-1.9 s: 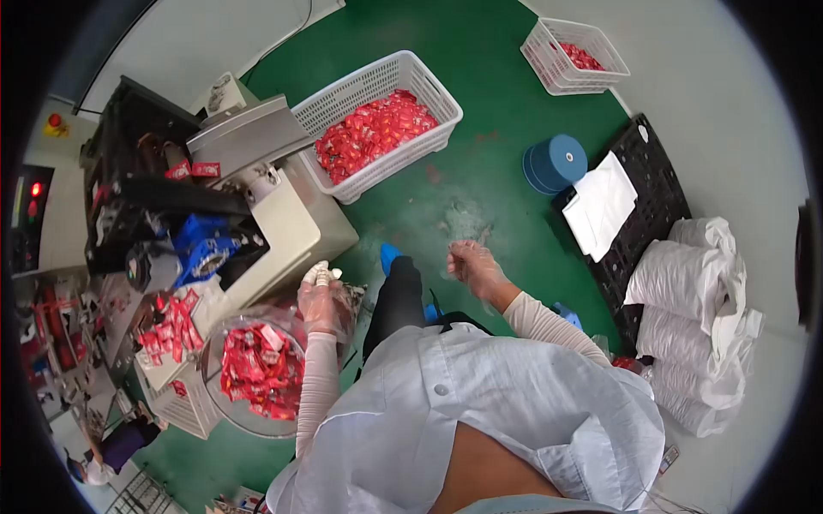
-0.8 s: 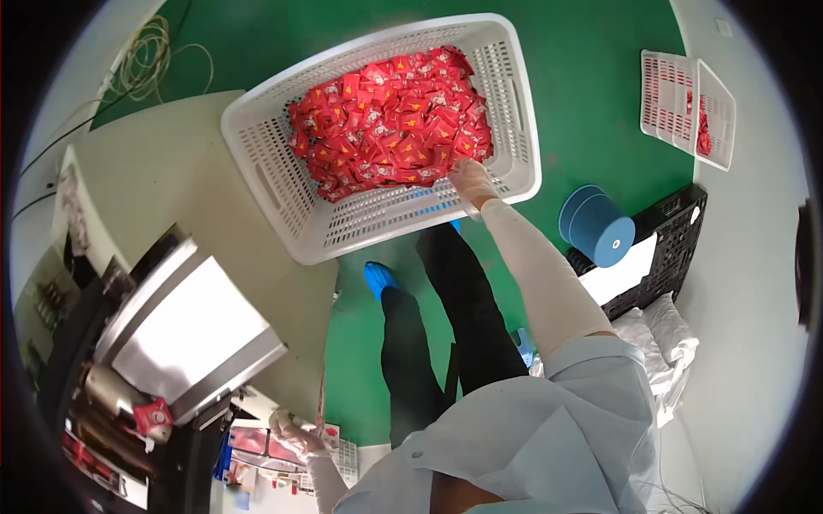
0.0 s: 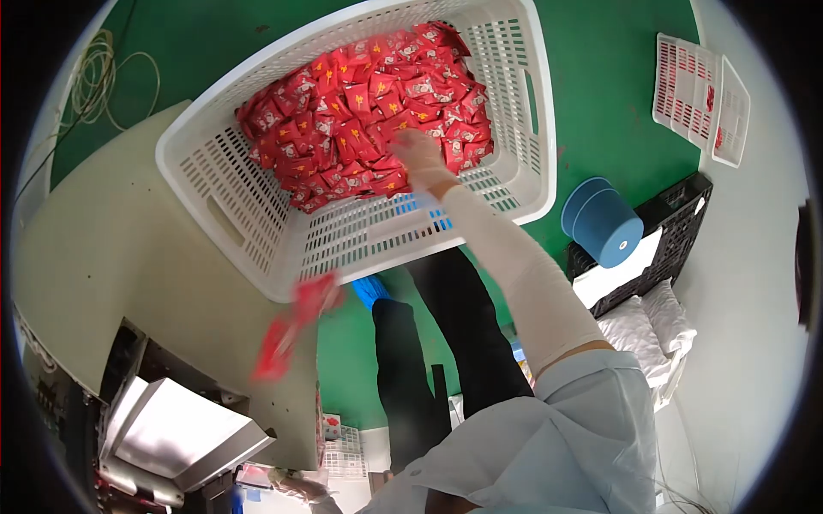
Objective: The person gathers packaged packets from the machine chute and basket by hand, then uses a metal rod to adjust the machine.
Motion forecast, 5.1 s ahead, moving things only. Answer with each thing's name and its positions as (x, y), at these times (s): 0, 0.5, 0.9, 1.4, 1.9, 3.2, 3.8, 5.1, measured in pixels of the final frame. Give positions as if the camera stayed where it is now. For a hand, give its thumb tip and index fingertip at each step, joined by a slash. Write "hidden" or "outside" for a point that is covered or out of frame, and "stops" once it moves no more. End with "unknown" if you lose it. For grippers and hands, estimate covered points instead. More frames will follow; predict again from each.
red snack packet: hidden hidden hidden hidden (422, 181) outside hidden hidden
right hand: (389, 147)/(398, 135) (392, 179)/(407, 165) (354, 197)/(359, 177) (396, 142)/(390, 124) (413, 196)/(403, 176) outside outside outside

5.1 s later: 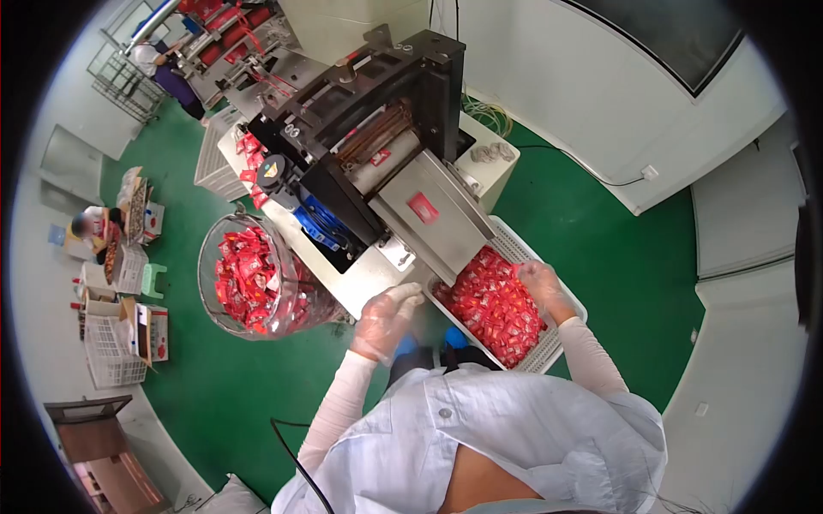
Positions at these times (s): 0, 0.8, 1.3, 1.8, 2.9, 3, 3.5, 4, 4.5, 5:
strip of red snack packets: hidden hidden hidden hidden hidden hidden (390, 169) (408, 193) (376, 329) (358, 362)
left hand: (412, 301)/(414, 288) (234, 476)/(236, 474) (345, 416)/(353, 418) (358, 373)/(355, 368) (356, 378)/(355, 378) (357, 377)/(356, 376) (358, 378)/(357, 376) (356, 386)/(356, 385) (375, 319)/(386, 315) (357, 347)/(364, 342)
right hand: (517, 271)/(520, 271) (425, 233)/(445, 219) (422, 235)/(442, 222) (442, 245)/(442, 241) (427, 233)/(445, 219) (429, 237)/(446, 225) (423, 224)/(441, 204) (410, 215)/(422, 201) (394, 340)/(390, 330) (409, 228)/(426, 216)

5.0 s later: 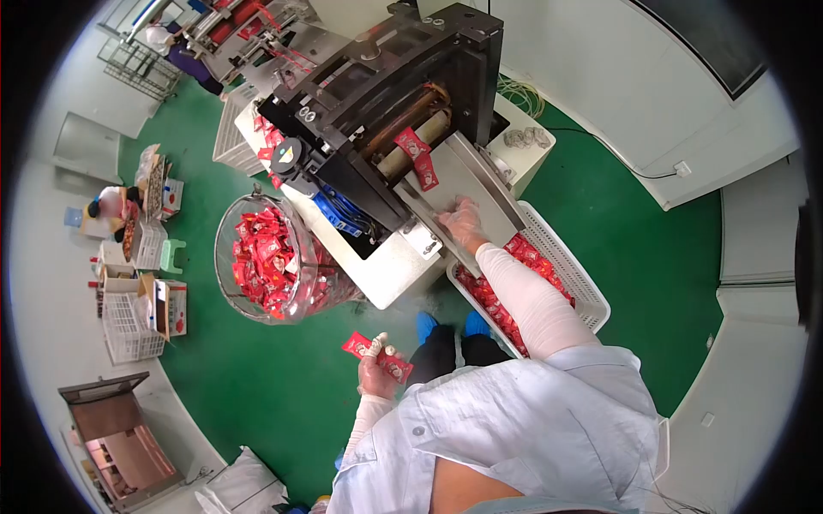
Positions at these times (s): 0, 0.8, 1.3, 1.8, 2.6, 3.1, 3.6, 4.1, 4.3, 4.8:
strip of red snack packets: (377, 357) (410, 299) (390, 283) (389, 272) (415, 296) (374, 339) stops
red snack packet: (418, 157) (430, 247) (427, 267) (463, 286) hidden hidden hidden hidden hidden hidden
left hand: (376, 342)/(384, 337) (396, 281)/(423, 282) (390, 267)/(406, 251) (401, 254)/(411, 251) (436, 297)/(441, 296) (388, 330)/(395, 330) (387, 322)/(395, 321) (386, 329)/(393, 329) stops
right hand: (437, 215)/(455, 203) (428, 264)/(424, 244) (433, 299)/(417, 270) (457, 303)/(454, 291) (515, 255)/(518, 251) (466, 227)/(477, 210) (465, 222)/(481, 201) (456, 216)/(475, 195) (453, 214)/(472, 195) (464, 217)/(482, 198)

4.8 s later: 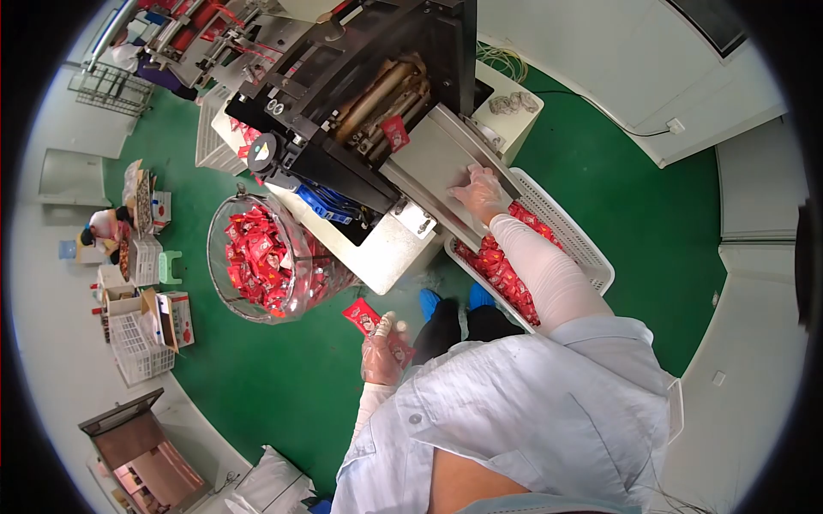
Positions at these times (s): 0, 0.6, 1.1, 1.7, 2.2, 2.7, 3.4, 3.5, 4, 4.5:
strip of red snack packets: (375, 329) (377, 332) (376, 333) (376, 334) (375, 335) (374, 294) (442, 257) (447, 263) (447, 268) (453, 267)
red snack packet: hidden hidden hidden (399, 131) (436, 169) (455, 178) (481, 200) (485, 203) (487, 203) (499, 202)
left hand: (385, 318)/(394, 316) (389, 321)/(394, 322) (384, 321)/(395, 321) (388, 325)/(394, 324) (388, 325)/(394, 326) (392, 284)/(396, 279) (477, 271)/(473, 267) (483, 274)/(478, 267) (476, 285)/(471, 262) (479, 289)/(472, 266)
right hand: (455, 192)/(472, 170) (448, 193)/(464, 171) (448, 195)/(463, 175) (438, 192)/(458, 167) (425, 182)/(444, 165) (445, 178)/(445, 171) (479, 207)/(473, 187) (483, 210)/(476, 188) (484, 208)/(479, 186) (499, 205)/(493, 177)

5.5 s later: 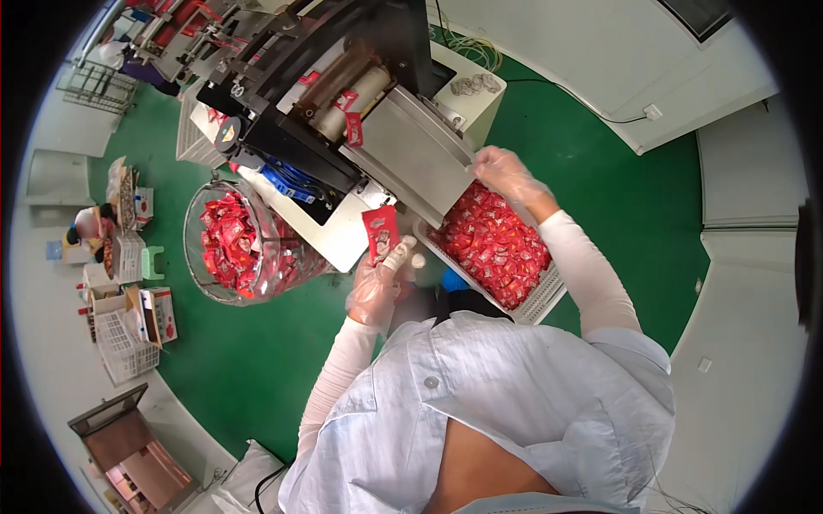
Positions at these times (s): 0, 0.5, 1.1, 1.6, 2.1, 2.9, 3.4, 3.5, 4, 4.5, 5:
strip of red snack packets: (385, 242) (335, 275) (337, 267) (323, 228) (285, 240) (285, 241) (386, 230) (366, 234) (297, 278) (286, 286) (288, 286)
red snack packet: hidden (374, 131) (398, 172) (359, 200) (363, 233) (384, 243) hidden hidden hidden hidden hidden
left hand: (404, 249)/(408, 245) (348, 265)/(352, 262) (345, 254)/(356, 248) (328, 214)/(343, 206) (286, 220)/(300, 212) (287, 219)/(298, 213) (407, 231)/(413, 224) (383, 233)/(392, 227) (301, 263)/(309, 256) (286, 272)/(294, 264) (287, 273)/(295, 265)
right hand: (471, 172)/(477, 167) (408, 163)/(429, 148) (392, 167)/(394, 169) (373, 195)/(363, 190) (346, 243)/(337, 222) (366, 253)/(367, 240) (494, 198)/(500, 194) (487, 193)/(494, 189) (421, 177)/(439, 165) (412, 170)/(430, 154) (415, 174)/(432, 152)

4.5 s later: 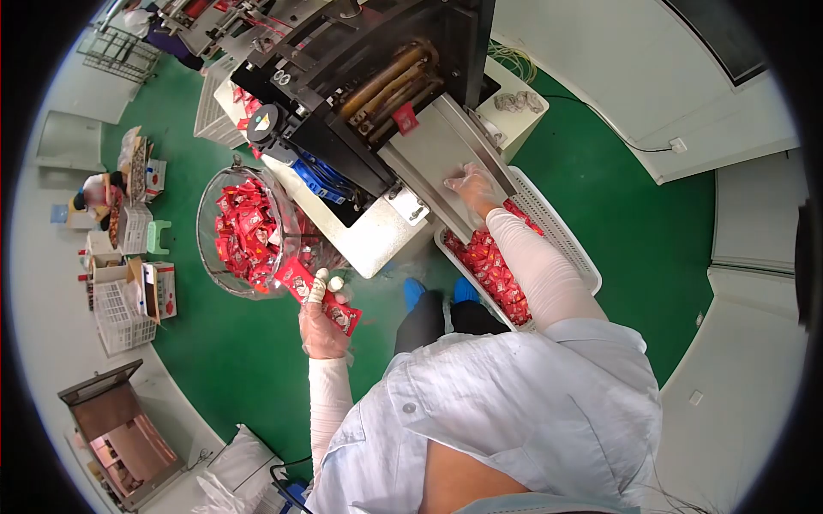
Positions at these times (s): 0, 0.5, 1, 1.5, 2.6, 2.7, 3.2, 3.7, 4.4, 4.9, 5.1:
strip of red snack packets: (316, 296) (317, 295) (318, 294) (322, 293) (338, 248) (337, 250) (309, 256) (313, 258) (420, 247) (350, 285) (341, 294)
red snack packet: hidden hidden (400, 120) (437, 165) (401, 226) (395, 224) (420, 269) (424, 273) hidden hidden hidden
left hand: (317, 281)/(326, 273) (319, 282)/(326, 273) (320, 280)/(327, 273) (325, 280)/(333, 273) (360, 237)/(363, 237) (355, 236)/(360, 234) (312, 235)/(326, 234) (316, 239)/(327, 233) (440, 248)/(442, 245) (358, 275)/(363, 268) (347, 282)/(350, 276)
right hand: (448, 182)/(467, 167) (452, 187)/(471, 167) (444, 184)/(464, 162) (434, 175)/(456, 162) (430, 245)/(413, 219) (420, 259)/(400, 219) (409, 284)/(401, 247) (410, 288)/(402, 256) (532, 231)/(534, 218) (449, 191)/(467, 176) (433, 183)/(457, 172)

